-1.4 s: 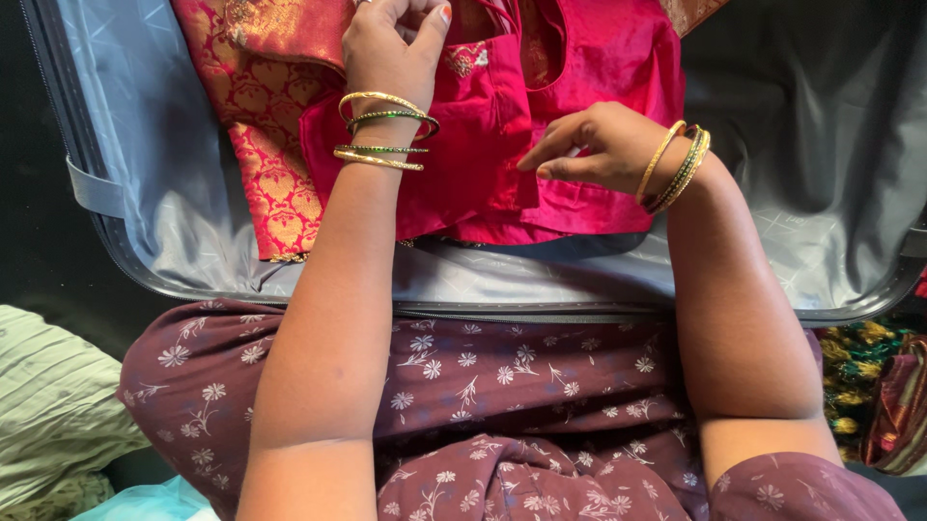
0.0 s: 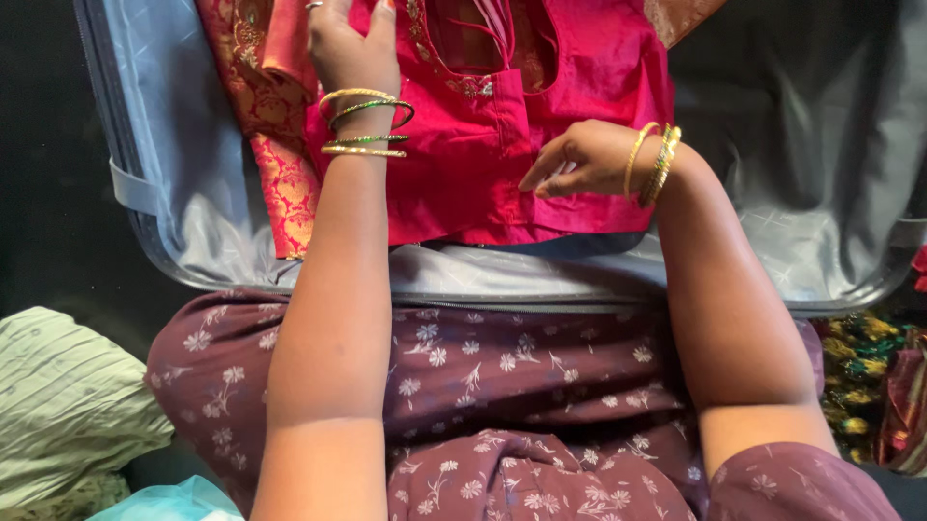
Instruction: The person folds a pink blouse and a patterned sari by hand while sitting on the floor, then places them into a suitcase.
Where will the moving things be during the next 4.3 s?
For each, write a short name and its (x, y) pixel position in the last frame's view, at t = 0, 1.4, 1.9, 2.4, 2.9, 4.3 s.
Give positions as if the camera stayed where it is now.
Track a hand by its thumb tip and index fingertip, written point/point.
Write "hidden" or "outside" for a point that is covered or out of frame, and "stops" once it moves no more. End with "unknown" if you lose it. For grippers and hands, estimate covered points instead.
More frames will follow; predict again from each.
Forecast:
pink blouse with gold sleeves: (490, 109) (467, 78) (467, 76) (473, 67) (509, 102) (487, 57)
left hand: (382, 0)/outside (337, 187)/(301, 177) (333, 168)/(291, 145) (335, 170)/(306, 134) (443, 198)/(443, 152) (455, 163)/(474, 118)
right hand: (544, 193)/(524, 187) (614, 181)/(629, 192) (609, 198)/(616, 167) (635, 151)/(642, 130) (675, 117)/(709, 72) (475, 183)/(489, 142)

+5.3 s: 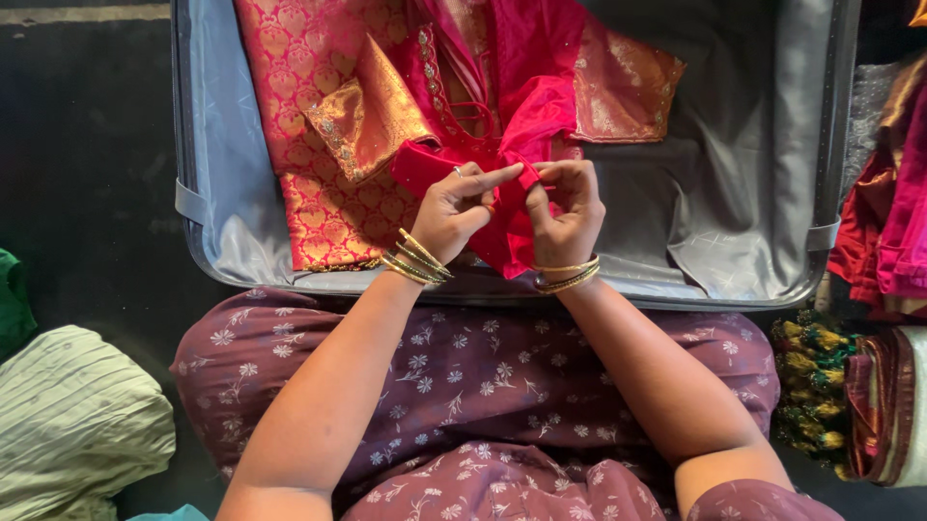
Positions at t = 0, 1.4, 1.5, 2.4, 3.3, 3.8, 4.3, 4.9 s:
pink blouse with gold sleeves: (500, 130) (489, 223) (500, 235) (639, 206) (619, 295) (664, 336) (698, 341) (775, 349)
left hand: (485, 213)/(515, 165) (539, 206)/(547, 174) (546, 198)/(556, 174) (561, 217)/(561, 151) (579, 294)/(603, 264) (559, 278)/(568, 250) (532, 225)/(524, 209) (579, 281)/(565, 257)
right hand: (537, 183)/(549, 173) (551, 218)/(560, 214) (549, 220)/(559, 212) (761, 192)/(741, 166) (676, 329)/(657, 330) (861, 431)/(882, 481) outside outside

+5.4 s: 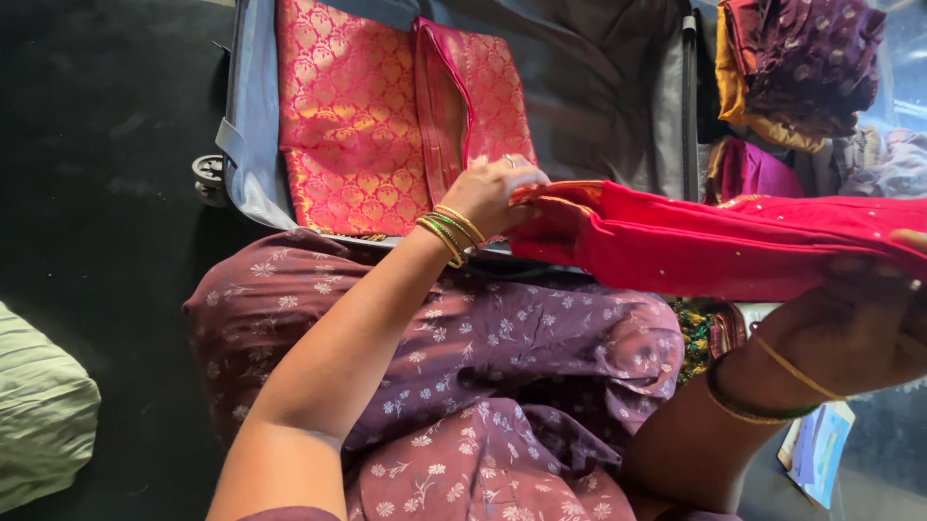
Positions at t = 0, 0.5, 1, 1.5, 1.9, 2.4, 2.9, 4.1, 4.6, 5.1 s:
pink blouse with gold sleeves: (717, 242) (671, 198) (508, 117) (451, 144) (461, 140) (443, 154) (440, 159) (431, 148) (434, 162) (435, 164)
left hand: (534, 210)/(543, 182) (474, 125)/(482, 118) (386, 109)/(386, 115) (401, 186)/(392, 189) (439, 160)/(436, 162) (309, 70)/(316, 83) (347, 111)/(342, 131) (368, 103)/(346, 108) (388, 157)/(369, 131) (374, 168)/(356, 144)
right hand: (882, 277)/(864, 277) (839, 244)/(863, 239) (588, 186)/(581, 178) (433, 214)/(433, 161) (411, 208)/(412, 198) (410, 196)/(403, 188) (391, 205)/(393, 198) (434, 172)/(428, 160) (451, 154)/(468, 137) (447, 154)/(468, 134)

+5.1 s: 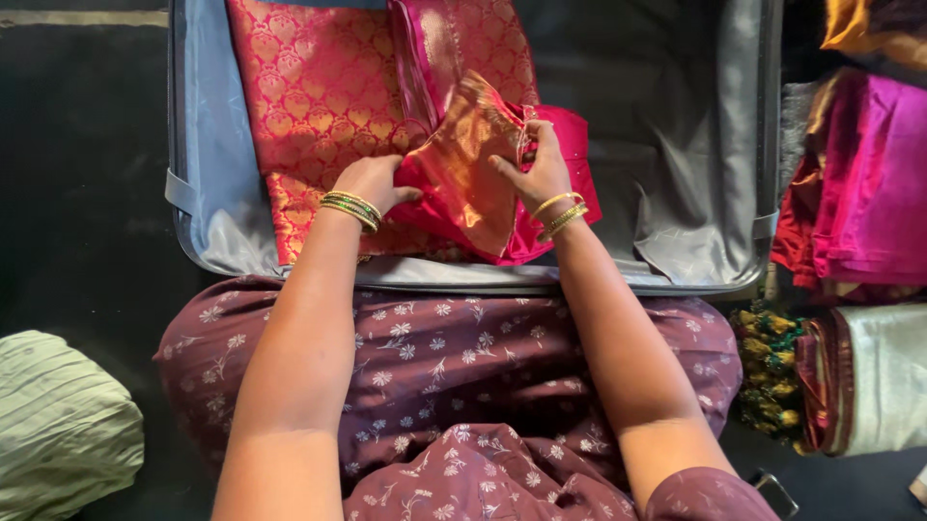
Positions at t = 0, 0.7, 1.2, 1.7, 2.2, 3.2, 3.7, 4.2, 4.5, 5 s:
pink blouse with gold sleeves: (485, 174) (489, 172) (494, 176) (501, 180) (514, 176) (524, 153) (503, 170) (488, 173) (492, 170) (501, 180)
left hand: (417, 193)/(398, 167) (410, 185)/(400, 179) (426, 184)/(398, 184) (411, 191)/(396, 170) (408, 160)/(402, 151) (365, 87)/(408, 71) (440, 210)/(398, 148) (364, 169)/(356, 164) (390, 113)/(388, 101) (491, 179)/(520, 152)
right hand: (497, 161)/(521, 130) (554, 143)/(570, 129) (558, 132)/(567, 142) (586, 149)/(617, 140) (455, 237)/(478, 178) (625, 102)/(604, 82) (559, 156)/(562, 137) (546, 145)/(592, 103) (503, 197)/(512, 177) (528, 165)/(557, 118)

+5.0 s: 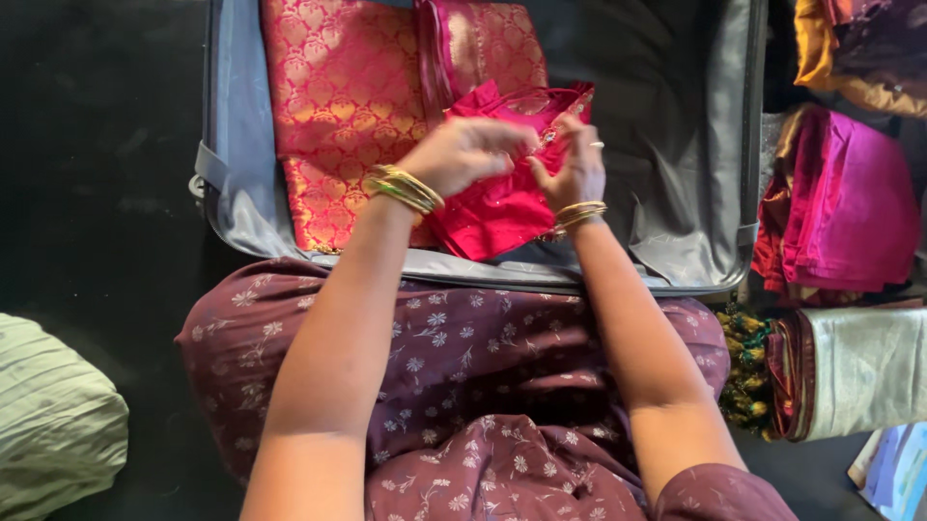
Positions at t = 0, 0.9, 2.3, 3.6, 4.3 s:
pink blouse with gold sleeves: (507, 171) (493, 160) (491, 159) (481, 170) (479, 174)
left hand: (508, 166)/(536, 142) (477, 133)/(461, 66) (455, 167)/(460, 126) (450, 212)/(448, 173) (454, 205)/(458, 157)
right hand: (527, 161)/(556, 119) (517, 171)/(508, 148) (510, 156)/(507, 137) (491, 200)/(495, 147) (528, 164)/(571, 131)

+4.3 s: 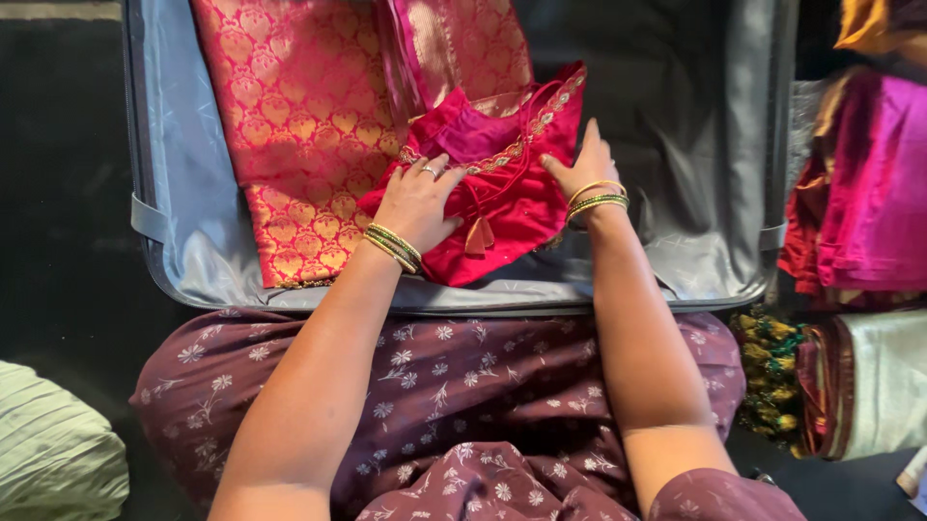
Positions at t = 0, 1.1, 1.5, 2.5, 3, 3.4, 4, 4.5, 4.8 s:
pink blouse with gold sleeves: (485, 181) (452, 198) (459, 201) (756, 193) (709, 210) (576, 171) (655, 188) (641, 175) (641, 175)
red and gold patterned sari: (369, 119) (369, 119) (369, 119) (369, 119) (369, 119) (369, 119) (369, 119) (392, 150) (406, 149)
left hand: (456, 223)/(457, 170) (490, 247)/(503, 199) (481, 190)/(474, 180) (455, 172)/(444, 153) (395, 118)/(374, 87) (414, 140)/(391, 110) (406, 153)/(388, 126) (410, 194)/(401, 170) (417, 188)/(398, 157)
right hand: (542, 162)/(594, 120) (507, 191)/(509, 170) (508, 194)/(508, 170) (773, 214)/(768, 192) (713, 212)/(714, 151) (634, 146)/(613, 118) (620, 110)/(630, 76) (469, 183)/(472, 144) (568, 148)/(560, 123)

